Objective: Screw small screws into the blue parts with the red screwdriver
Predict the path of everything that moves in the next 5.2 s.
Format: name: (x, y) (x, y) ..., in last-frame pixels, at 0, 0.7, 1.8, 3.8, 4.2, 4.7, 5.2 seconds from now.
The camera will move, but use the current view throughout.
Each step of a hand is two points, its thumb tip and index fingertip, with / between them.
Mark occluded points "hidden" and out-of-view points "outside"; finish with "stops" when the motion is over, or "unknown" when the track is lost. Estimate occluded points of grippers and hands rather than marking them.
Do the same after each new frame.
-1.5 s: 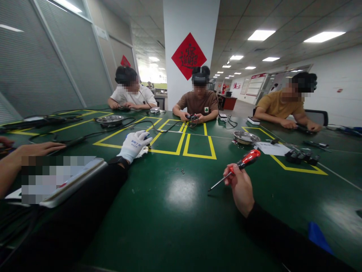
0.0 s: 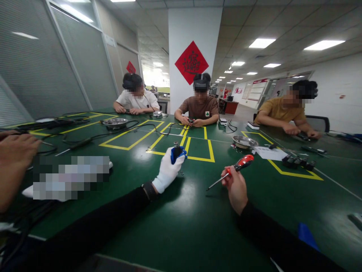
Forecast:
red and black screwdriver: (238, 167) (234, 164) (233, 165) (231, 163) (231, 163) (230, 163) (232, 168)
small black plug part: (178, 153) (206, 183) (200, 180) stops
left hand: (183, 155)/(181, 149) (210, 191)/(208, 181) (207, 194)/(206, 169) (158, 142)/(155, 143) (158, 145)/(156, 144) (146, 134)/(156, 142) (171, 147)/(173, 148)

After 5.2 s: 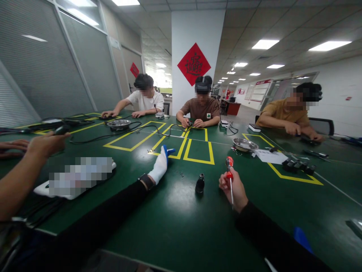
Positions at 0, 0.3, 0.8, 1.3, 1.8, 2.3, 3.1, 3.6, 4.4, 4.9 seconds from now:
red and black screwdriver: (230, 171) (242, 172) (231, 174) (221, 174) (216, 175) (224, 173) (215, 182) (210, 190) (207, 193) (207, 193)
left hand: (172, 148)/(174, 149) (184, 159)/(181, 156) (185, 167)/(182, 157) (185, 169)/(183, 160) (185, 169)/(183, 161) (187, 164)/(186, 163) (182, 159)/(182, 166) (186, 164)/(185, 165) (186, 165)/(188, 167) (182, 160)/(185, 162)
right hand: (229, 166)/(226, 177) (240, 166)/(234, 170) (220, 170)/(223, 168) (214, 173)/(215, 169) (214, 174)/(213, 171) (222, 171)/(223, 169) (213, 184)/(208, 180) (219, 183)/(209, 185) unknown

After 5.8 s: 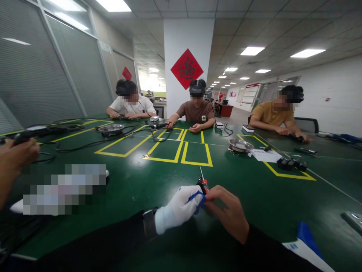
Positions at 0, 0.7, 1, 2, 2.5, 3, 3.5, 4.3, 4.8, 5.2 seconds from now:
red and black screwdriver: (204, 184) (204, 184) (204, 184) (204, 184) (204, 184) (204, 184) (210, 199) (233, 172) (241, 184) (239, 181)
left hand: (203, 194)/(200, 207) (203, 193)/(200, 205) (202, 193)/(200, 206) (200, 185)/(199, 182) (201, 196)/(203, 176) (200, 196)/(203, 183) (205, 189)/(205, 176) (204, 194)/(206, 174) (203, 195)/(204, 177) (205, 192)/(206, 181)
right hand: (206, 202)/(206, 202) (203, 202)/(207, 200) (204, 204)/(206, 203) (213, 182)/(210, 183) (206, 189)/(204, 191) (203, 192)/(201, 193) (213, 189)/(202, 186) (222, 178)/(219, 175) (223, 186)/(220, 182) (221, 183)/(219, 178)

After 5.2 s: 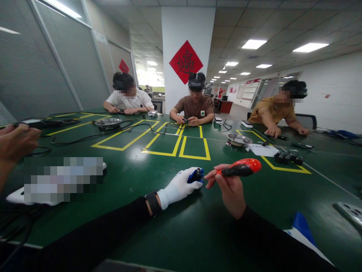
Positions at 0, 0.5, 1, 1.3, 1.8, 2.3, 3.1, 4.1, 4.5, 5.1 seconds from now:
red and black screwdriver: (235, 170) (242, 174) (235, 163) (235, 159) (237, 161) (238, 163) (236, 164) (229, 157) (229, 161) (232, 166)
right hand: (217, 173)/(216, 169) (215, 170)/(223, 170) (213, 168)/(218, 166) (217, 167)/(217, 161) (218, 169)/(219, 168) (219, 170)/(220, 162) (219, 173)/(218, 165) (218, 168)/(215, 159) (217, 169)/(215, 161) (215, 173)/(218, 169)

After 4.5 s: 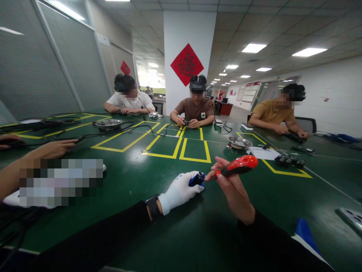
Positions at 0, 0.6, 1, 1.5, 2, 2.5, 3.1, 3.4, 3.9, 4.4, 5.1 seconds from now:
red and black screwdriver: (234, 167) (236, 172) (237, 166) (240, 174) (241, 173) (240, 171) (242, 179) (235, 165) (239, 173) (240, 175) (244, 174)
right hand: (218, 173)/(217, 165) (217, 177)/(220, 173) (225, 170)/(223, 161) (220, 176)/(222, 169) (219, 176)/(220, 174) (218, 174)/(221, 170) (216, 174)/(221, 175) (220, 171)/(218, 165) (215, 178)/(218, 175) (218, 179)/(215, 175) (220, 177)/(217, 174)

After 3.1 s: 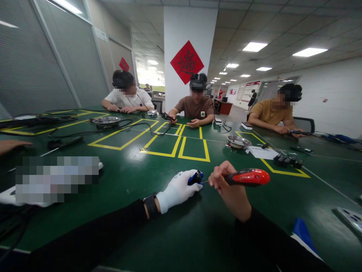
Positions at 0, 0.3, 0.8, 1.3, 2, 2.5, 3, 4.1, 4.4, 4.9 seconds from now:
red and black screwdriver: (242, 178) (234, 164) (238, 173) (239, 174) (243, 174) (242, 174) (247, 166) (232, 173) stops
left hand: (202, 185)/(201, 181) (201, 185)/(201, 181) (201, 186)/(202, 180) (201, 188)/(203, 178) (203, 188)/(202, 182) (203, 186)/(201, 184) (202, 186)/(203, 178) (199, 189)/(200, 164) (197, 190)/(200, 164) (176, 162)/(169, 153)
right hand: (215, 173)/(220, 174) (219, 170)/(217, 164) (214, 177)/(217, 174) (216, 178)/(214, 174) (219, 176)/(216, 173) (216, 176)/(217, 170) (242, 164)/(233, 165) (231, 166)/(229, 179) (233, 164)/(227, 175) (216, 169)/(218, 164)

